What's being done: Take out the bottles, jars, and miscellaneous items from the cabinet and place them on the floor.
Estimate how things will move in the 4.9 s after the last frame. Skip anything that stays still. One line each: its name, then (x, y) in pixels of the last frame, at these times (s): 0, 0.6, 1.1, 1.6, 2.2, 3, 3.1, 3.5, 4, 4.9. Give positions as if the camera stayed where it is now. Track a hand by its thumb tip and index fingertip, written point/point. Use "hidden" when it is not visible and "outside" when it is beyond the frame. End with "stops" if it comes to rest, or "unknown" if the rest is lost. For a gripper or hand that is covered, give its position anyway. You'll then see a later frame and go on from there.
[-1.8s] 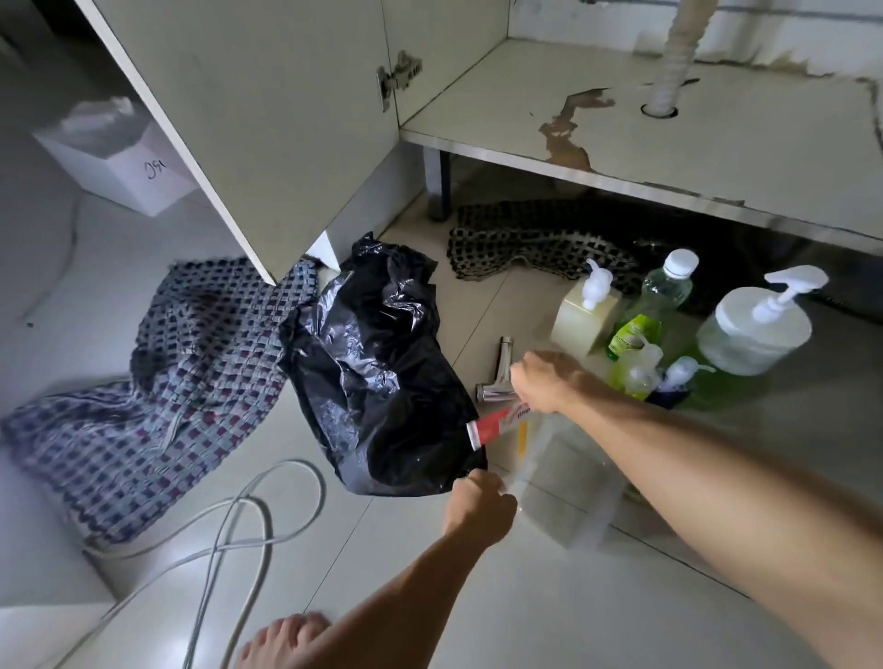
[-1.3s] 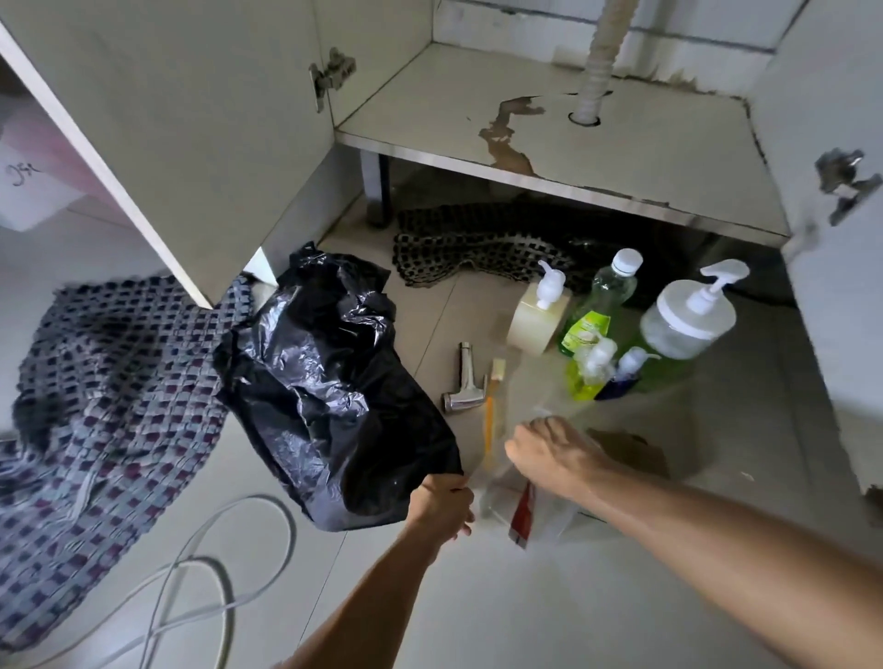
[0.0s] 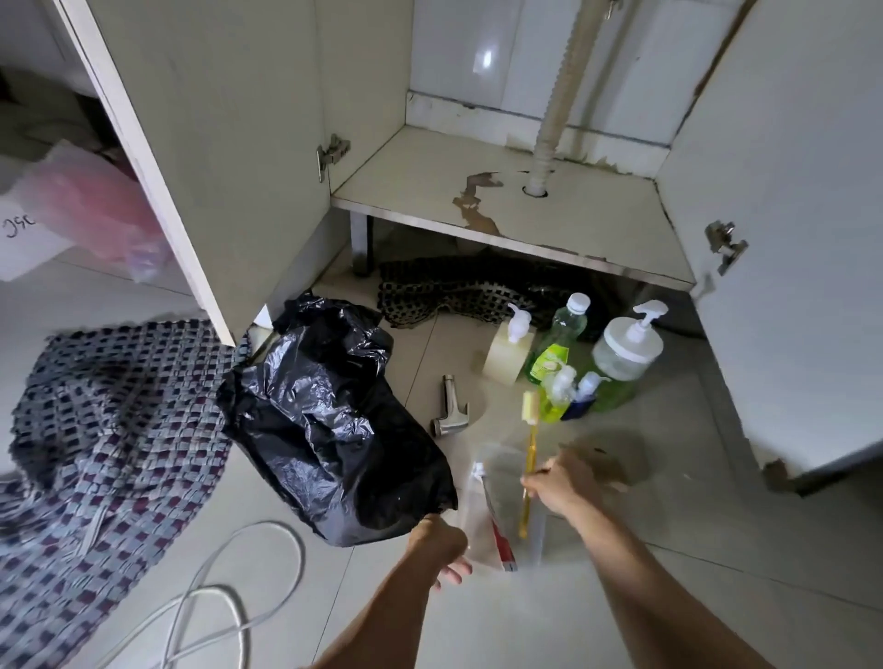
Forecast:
clear plastic container: (505, 513) (504, 540) (502, 552) (508, 550) (509, 557) (505, 543) (507, 526) (521, 412) hidden outside
red and white toothpaste tube: (497, 528) (497, 528) (497, 528) (497, 528) (497, 528) (497, 528) (497, 526) (515, 403) hidden hidden
yellow toothbrush: (530, 462) (522, 528) (522, 540) (522, 540) (522, 540) (522, 540) (530, 500) (530, 342) hidden hidden
chrome sprayer head: (450, 410) (450, 410) (450, 410) (451, 404) (491, 559) (505, 553) (507, 536) (529, 401) hidden hidden
left hand: (449, 551)/(460, 556) (460, 540)/(454, 530) (470, 536)/(472, 519) (469, 543)/(468, 530) (462, 562)/(468, 549) (470, 537)/(473, 536) (478, 514)/(469, 522) (453, 302)/(430, 322) unknown
right hand: (518, 490)/(531, 495) (526, 527)/(525, 525) (466, 423)/(469, 414) (453, 414)/(473, 428) (484, 504)/(498, 544) (552, 560)/(543, 557) (549, 531)/(546, 535) (573, 379)/(545, 390) outside unknown

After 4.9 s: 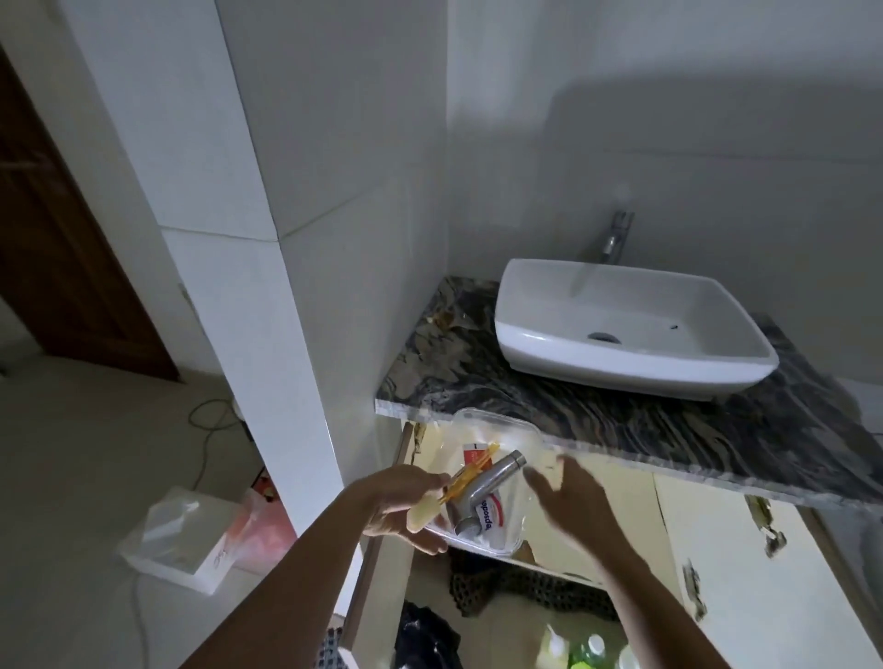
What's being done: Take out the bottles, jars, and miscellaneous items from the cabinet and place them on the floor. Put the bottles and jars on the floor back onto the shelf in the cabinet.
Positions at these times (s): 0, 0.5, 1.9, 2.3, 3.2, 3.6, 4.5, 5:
clear plastic container: (480, 483) (437, 381) (412, 384) (412, 384) hidden hidden hidden hidden
red and white toothpaste tube: (483, 502) (437, 404) hidden hidden hidden hidden hidden hidden
yellow toothbrush: (455, 486) (427, 375) (397, 378) (397, 378) hidden hidden hidden hidden
chrome sprayer head: (484, 490) (442, 383) (427, 376) (427, 376) hidden hidden hidden hidden
large pump bottle of green liquid: (629, 658) (629, 658) (629, 658) (629, 658) outside (635, 667) (641, 577) (644, 531)
left hand: (451, 485)/(446, 504) (413, 367)/(407, 393) outside outside outside outside/(631, 656) (632, 591)/(629, 545) (633, 549)/(627, 508)
right hand: (529, 467)/(553, 459) (450, 385)/(449, 398) outside outside outside outside/(639, 650) (632, 573)/(653, 553) (639, 520)/(663, 506)

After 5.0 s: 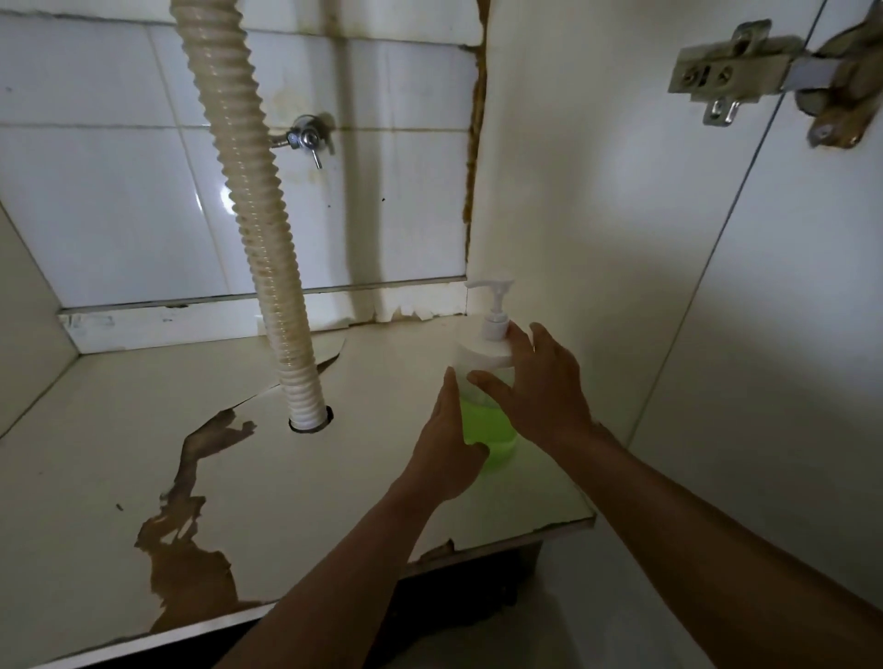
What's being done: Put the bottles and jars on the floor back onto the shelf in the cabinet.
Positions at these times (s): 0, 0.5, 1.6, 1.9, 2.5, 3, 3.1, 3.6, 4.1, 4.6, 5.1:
large pump bottle of green liquid: (488, 393) (492, 354) (492, 364) stops
green dish soap bottle with white cap: outside outside outside outside outside (469, 665) (468, 603) (423, 398) (436, 369) stops
square cream pump bottle: outside outside outside outside outside outside outside (346, 458) (378, 403) (379, 401) (372, 415)
left hand: (478, 447)/(444, 365) (498, 415)/(467, 345) outside outside outside outside outside/(261, 634) (355, 459)/(318, 397) (376, 410)/(356, 359) (390, 412)/(317, 364) outside
right hand: (470, 368)/(506, 324) (479, 333)/(511, 300) outside outside outside (461, 638)/(466, 582) (456, 566)/(467, 512) (416, 374)/(417, 345) (437, 350)/(440, 332) (454, 323)/(481, 278) outside

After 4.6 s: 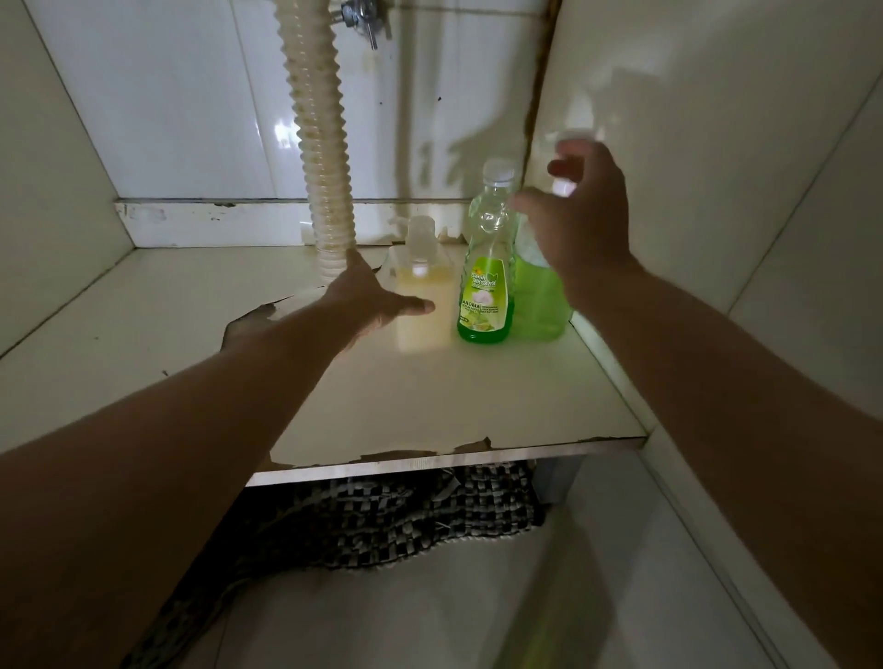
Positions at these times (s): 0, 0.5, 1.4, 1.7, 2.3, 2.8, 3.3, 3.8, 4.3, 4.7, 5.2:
small yellow pump bottle: outside outside outside outside (228, 502) (293, 347) (310, 317) stops
small blue pump bottle: outside outside outside outside (404, 539) (364, 341) (363, 320) stops
left hand: (433, 304)/(361, 253) outside/(467, 644) outside outside (275, 503)/(246, 433) (312, 347)/(289, 321) (322, 323)/(302, 287) (332, 363)/(272, 319) (384, 521)/(351, 429) (375, 544)/(352, 443) (365, 539)/(351, 441)
right hand: (517, 192)/(553, 145) outside/(547, 648) outside outside (417, 529)/(468, 507) (367, 326)/(366, 298) (365, 303)/(361, 274) (387, 290)/(369, 237) outside/(572, 646) outside outside

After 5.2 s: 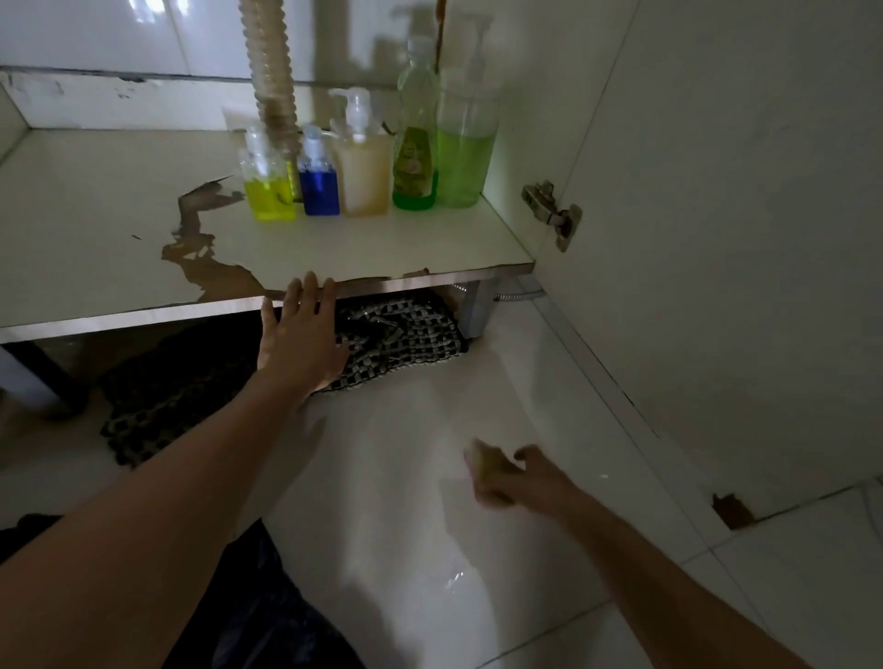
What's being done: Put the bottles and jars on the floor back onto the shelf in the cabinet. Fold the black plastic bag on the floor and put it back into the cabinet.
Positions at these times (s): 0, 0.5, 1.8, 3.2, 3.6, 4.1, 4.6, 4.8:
worn yellow-brown sponge: (490, 469) (431, 235) (457, 245) stops
black plastic bag: (269, 610) (269, 610) (269, 610) (261, 466) (290, 355) (359, 377) (366, 446) (386, 421)
left hand: (346, 341)/(326, 273) (349, 341)/(327, 272) (250, 637)/(224, 565) outside outside (324, 444)/(353, 432) outside/(276, 477) outside/(173, 515)
right hand: (471, 486)/(510, 456) (419, 247)/(458, 213) (354, 514)/(354, 498) outside (511, 231)/(509, 208) outside/(405, 656) (406, 496)/(388, 452) (464, 523)/(456, 524)

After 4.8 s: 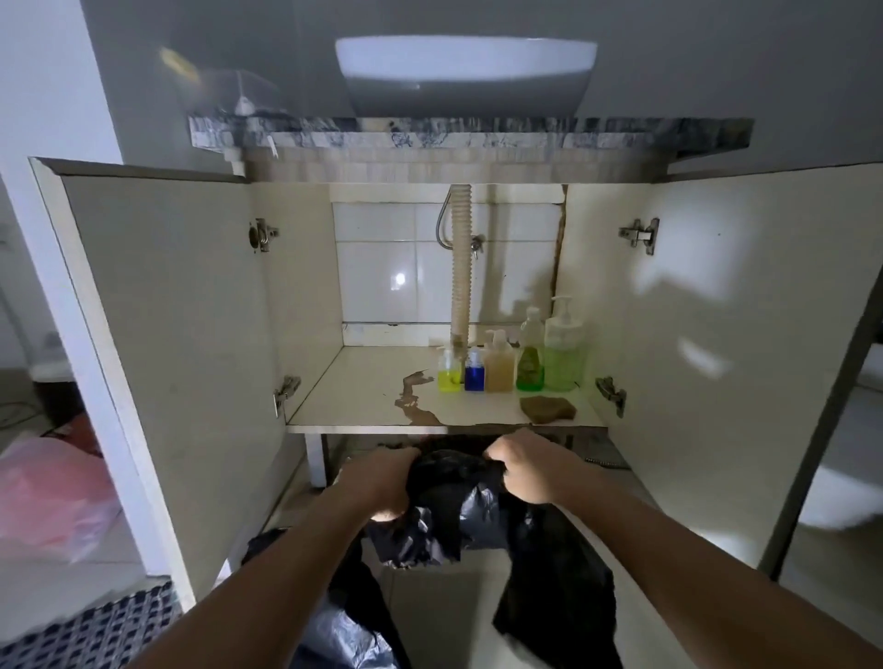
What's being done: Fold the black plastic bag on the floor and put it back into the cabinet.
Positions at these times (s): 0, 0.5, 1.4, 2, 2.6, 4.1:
black plastic bag: (497, 531) (499, 513) (508, 518) (471, 533) (526, 455) (535, 629)
left hand: (402, 495)/(426, 452) (403, 438)/(422, 427) (404, 440)/(409, 444) (403, 430)/(406, 426) (456, 406)/(474, 376) (325, 642)/(314, 612)
right hand: (509, 465)/(509, 474) (602, 449)/(590, 460) (579, 491)/(574, 479) (537, 501)/(533, 441) (633, 392)/(616, 364) outside/(394, 668)

